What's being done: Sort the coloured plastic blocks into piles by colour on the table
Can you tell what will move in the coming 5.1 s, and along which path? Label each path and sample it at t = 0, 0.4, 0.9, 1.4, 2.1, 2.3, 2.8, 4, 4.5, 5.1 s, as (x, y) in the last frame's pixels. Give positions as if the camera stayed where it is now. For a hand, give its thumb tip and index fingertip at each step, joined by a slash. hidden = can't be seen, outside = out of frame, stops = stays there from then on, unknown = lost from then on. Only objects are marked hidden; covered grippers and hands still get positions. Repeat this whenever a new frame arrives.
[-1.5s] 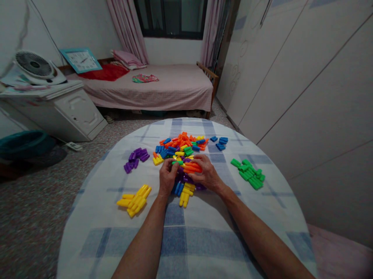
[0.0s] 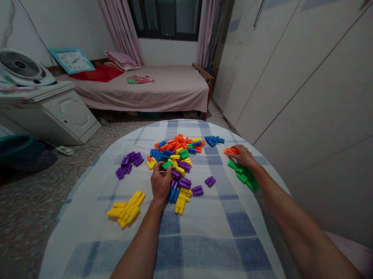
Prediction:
bunch of green blocks: (245, 176) (245, 176) (239, 168) (246, 185) (244, 188) stops
blue block: (197, 144) (197, 144) (197, 144) (197, 144) (197, 144) (196, 147) (203, 154) (207, 133) (202, 137) hidden
right hand: (227, 153)/(230, 149) (241, 158)/(243, 157) (227, 169)/(229, 158) (241, 175)/(241, 167) (198, 148)/(195, 139) (197, 150)/(194, 144) (203, 155)/(202, 152) (208, 135)/(206, 132) (203, 134)/(202, 131) (192, 151)/(197, 144)

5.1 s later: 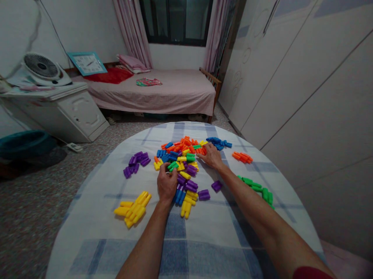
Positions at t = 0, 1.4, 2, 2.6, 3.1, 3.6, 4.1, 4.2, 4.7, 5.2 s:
orange block: (202, 151) (221, 154) (221, 154) hidden hidden hidden hidden hidden hidden hidden
yellow block: (203, 143) (203, 143) (203, 143) (203, 143) (204, 150) (201, 161) (189, 171) (189, 172) (198, 174) (197, 175)
left hand: (175, 169)/(171, 165) (175, 169)/(171, 165) (175, 169)/(171, 165) (174, 169)/(171, 165) (173, 170)/(171, 164) (179, 171)/(177, 161) (189, 175)/(183, 168) (189, 176)/(184, 170) (194, 182)/(194, 175) (193, 177)/(192, 178)

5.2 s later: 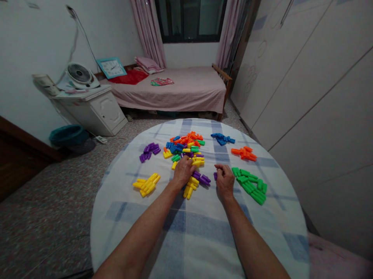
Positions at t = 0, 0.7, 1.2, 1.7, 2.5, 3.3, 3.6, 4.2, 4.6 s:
yellow block: (192, 160) (140, 174) (144, 169) (142, 171) (138, 173) stops
left hand: (195, 165)/(194, 166) (138, 177)/(136, 176) (147, 171)/(144, 166) (155, 170)/(155, 166) (190, 172)/(193, 166) unknown

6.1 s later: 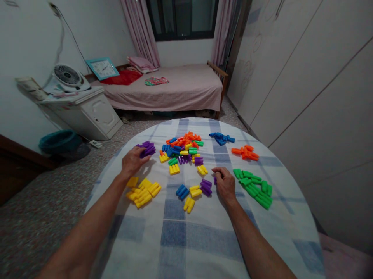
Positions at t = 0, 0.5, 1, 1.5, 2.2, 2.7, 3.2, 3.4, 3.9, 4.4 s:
purple block: (216, 180) (216, 180) (216, 180) (219, 179) (210, 167) (146, 149) hidden hidden hidden hidden
purple block: (149, 151) (146, 161) stops
left hand: (151, 156)/(147, 150) (143, 162)/(139, 151) (210, 193)/(212, 186) (214, 182)/(217, 177) (206, 170)/(203, 166) (148, 150)/(143, 150) (176, 167)/(176, 161) (176, 169)/(177, 162) (181, 172)/(181, 167) (187, 168)/(190, 165)
right hand: (218, 174)/(212, 172) (220, 174)/(214, 171) (222, 172)/(216, 169) (224, 171)/(218, 168) (227, 167)/(220, 166) (224, 168)/(218, 166) (208, 175)/(207, 167) (205, 177)/(204, 166) (208, 175)/(205, 168) (210, 174)/(206, 168)

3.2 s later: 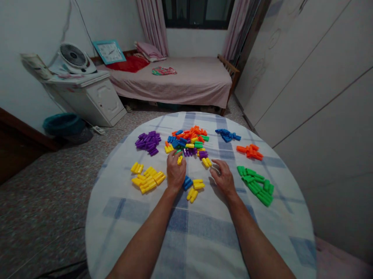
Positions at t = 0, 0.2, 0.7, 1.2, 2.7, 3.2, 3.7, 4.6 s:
yellow block: (169, 149) (169, 149) (169, 149) (169, 149) (169, 149) (170, 147) (190, 158) hidden
small orange block: hidden hidden hidden (166, 144) (166, 144) (180, 149) (196, 154) (216, 163)
left hand: (182, 159)/(182, 153) (181, 161)/(182, 155) (186, 165)/(185, 160) (193, 160)/(196, 158) (152, 152)/(154, 146) (173, 148)/(170, 144) (193, 153)/(195, 152) (136, 171)/(139, 161)

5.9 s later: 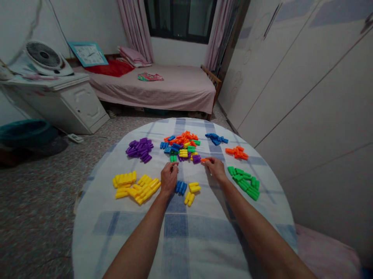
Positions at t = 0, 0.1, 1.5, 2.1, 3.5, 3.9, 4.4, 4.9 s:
yellow three-peg block: (184, 153) (184, 153) (184, 153) (184, 153) (184, 153) (184, 153) (186, 149) (188, 145)
right hand: (205, 160)/(204, 159) (203, 155)/(202, 151) (176, 155)/(171, 141) (176, 154)/(174, 149) (193, 147)/(190, 142) (194, 152)/(192, 147) (182, 157)/(180, 157) (188, 146)/(186, 143)

